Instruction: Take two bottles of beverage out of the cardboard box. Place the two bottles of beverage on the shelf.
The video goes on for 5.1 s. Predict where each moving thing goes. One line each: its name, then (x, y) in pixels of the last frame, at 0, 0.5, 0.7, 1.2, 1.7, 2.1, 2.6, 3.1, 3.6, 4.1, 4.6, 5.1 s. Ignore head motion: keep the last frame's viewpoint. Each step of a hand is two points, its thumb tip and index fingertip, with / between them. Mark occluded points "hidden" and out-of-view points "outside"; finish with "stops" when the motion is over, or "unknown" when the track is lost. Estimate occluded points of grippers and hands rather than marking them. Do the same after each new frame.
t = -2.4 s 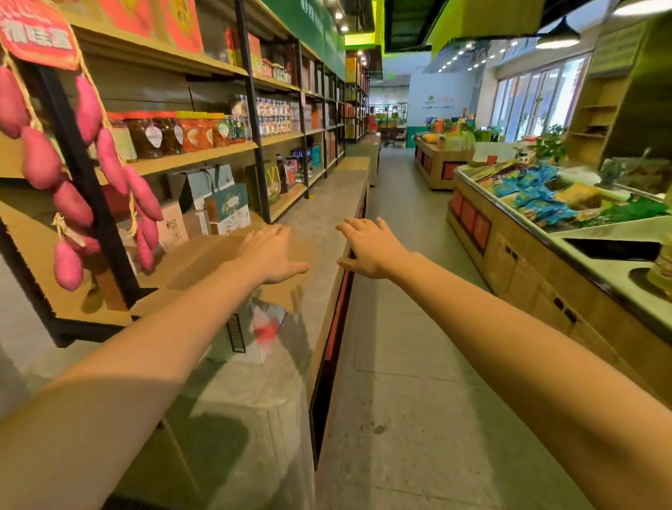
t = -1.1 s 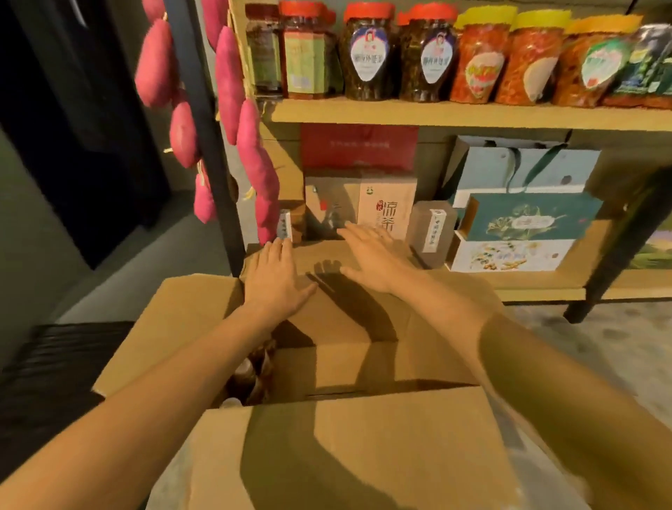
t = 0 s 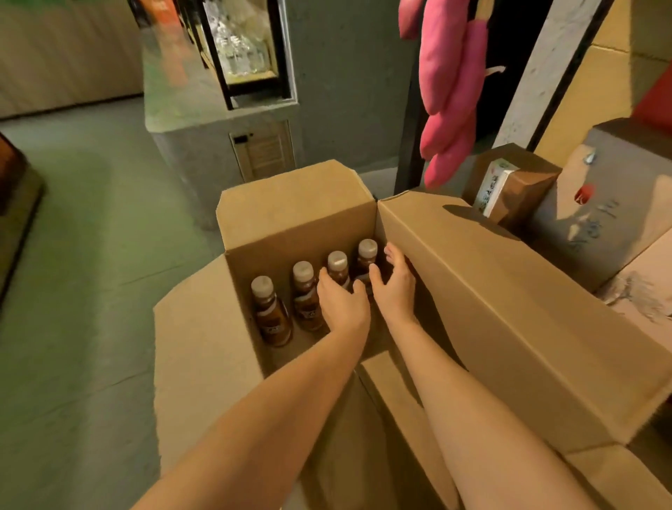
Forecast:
brown Nescafe coffee bottle: (339, 277) (337, 275) (337, 277) (340, 259) (164, 131) outside outside outside outside outside outside outside
brown Nescafe coffee bottle: (366, 266) (367, 264) (366, 265) (372, 250) (196, 99) outside outside outside outside outside outside outside
left hand: (356, 279)/(318, 265) (348, 270)/(327, 269) (347, 269)/(321, 267) (350, 250)/(329, 242) (177, 83)/(174, 81) outside outside outside outside outside outside outside
right hand: (371, 261)/(386, 240) (360, 264)/(372, 252) (357, 264)/(370, 250) (361, 246)/(376, 226) (169, 41)/(204, 28) outside outside outside outside outside outside outside

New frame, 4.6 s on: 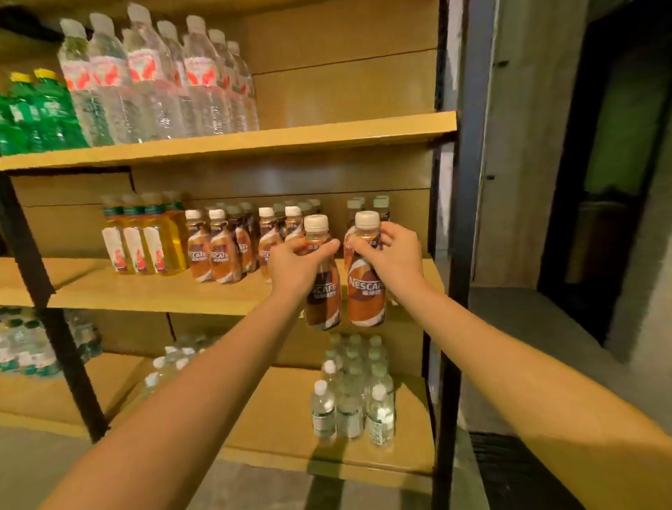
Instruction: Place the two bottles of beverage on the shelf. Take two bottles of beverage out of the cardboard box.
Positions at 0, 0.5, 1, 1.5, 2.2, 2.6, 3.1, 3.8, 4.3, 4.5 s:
brown Nescafe coffee bottle: (321, 276) (341, 252) (348, 249) (354, 245) (354, 239) (345, 239) (345, 239) hidden hidden hidden
brown Nescafe coffee bottle: (365, 273) (369, 251) (374, 248) (381, 244) (382, 239) (370, 238) (370, 238) hidden hidden hidden
left hand: (340, 238)/(331, 244) (357, 227)/(353, 226) (359, 263)/(347, 252) (368, 268)/(353, 282) (369, 266)/(358, 280) (362, 281)/(349, 263) (603, 386)/(600, 310) unknown
right hand: (349, 237)/(357, 227) (366, 224)/(373, 218) (366, 258)/(392, 242) (368, 268)/(389, 272) (364, 261)/(386, 266) (369, 282)/(384, 262) (607, 377)/(645, 325) unknown

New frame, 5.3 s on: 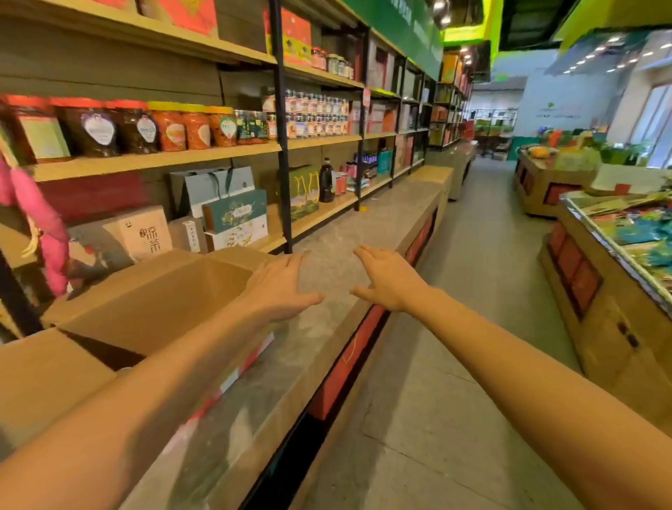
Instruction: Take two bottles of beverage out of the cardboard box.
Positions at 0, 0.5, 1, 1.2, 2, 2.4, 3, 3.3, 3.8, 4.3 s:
brown Nescafe coffee bottle: hidden hidden hidden hidden (166, 361) (162, 367) (155, 384) (156, 375) (142, 311) (112, 332)
brown Nescafe coffee bottle: hidden hidden hidden hidden (147, 350) (137, 382) (130, 388) (134, 364) (139, 292) (90, 290)
left hand: (326, 291)/(303, 252) (231, 242)/(201, 222) (158, 251)/(113, 238) (156, 271)/(116, 265) (155, 346)/(156, 372) (158, 358)/(155, 382) (148, 375)/(148, 397) (146, 366)/(143, 388) (130, 298)/(114, 312) (63, 309)/(59, 318)
right hand: (346, 286)/(354, 246) (243, 239)/(240, 214) (172, 246)/(150, 226) (163, 263)/(133, 248) (139, 347)/(105, 356) (141, 383)/(106, 396) (134, 391)/(103, 403) (132, 370)/(103, 379) (120, 297)/(94, 298) (22, 297)/outside

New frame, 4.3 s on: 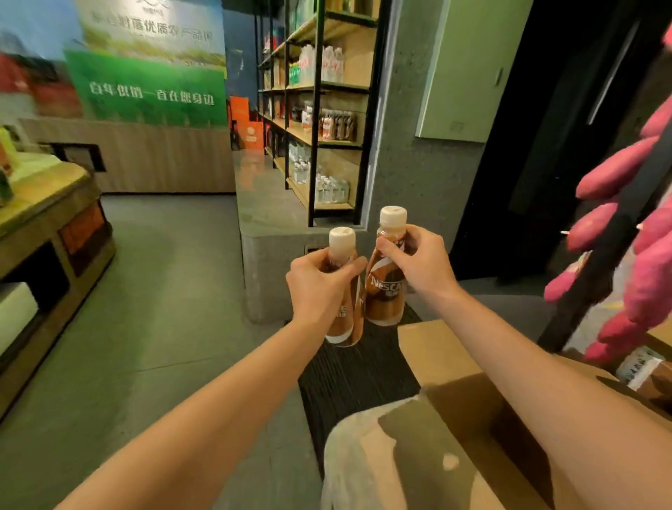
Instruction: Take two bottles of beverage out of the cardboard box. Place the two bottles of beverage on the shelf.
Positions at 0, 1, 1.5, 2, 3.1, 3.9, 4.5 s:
brown Nescafe coffee bottle: (342, 288) (155, 144) (177, 129) (207, 120) (295, 119) (311, 122) (320, 126)
brown Nescafe coffee bottle: (386, 269) (181, 143) (193, 130) (219, 120) (299, 119) (315, 123) (321, 126)
left hand: (357, 254)/(347, 252) (166, 126)/(161, 125) (185, 117)/(181, 117) (215, 112)/(213, 112) (297, 110)/(303, 113) (313, 115)/(317, 115) (314, 136)/(319, 135)
right hand: (369, 236)/(373, 231) (175, 126)/(180, 125) (190, 120)/(193, 118) (220, 113)/(223, 112) (302, 113)/(308, 113) (316, 118)/(324, 116) (314, 136)/(323, 134)

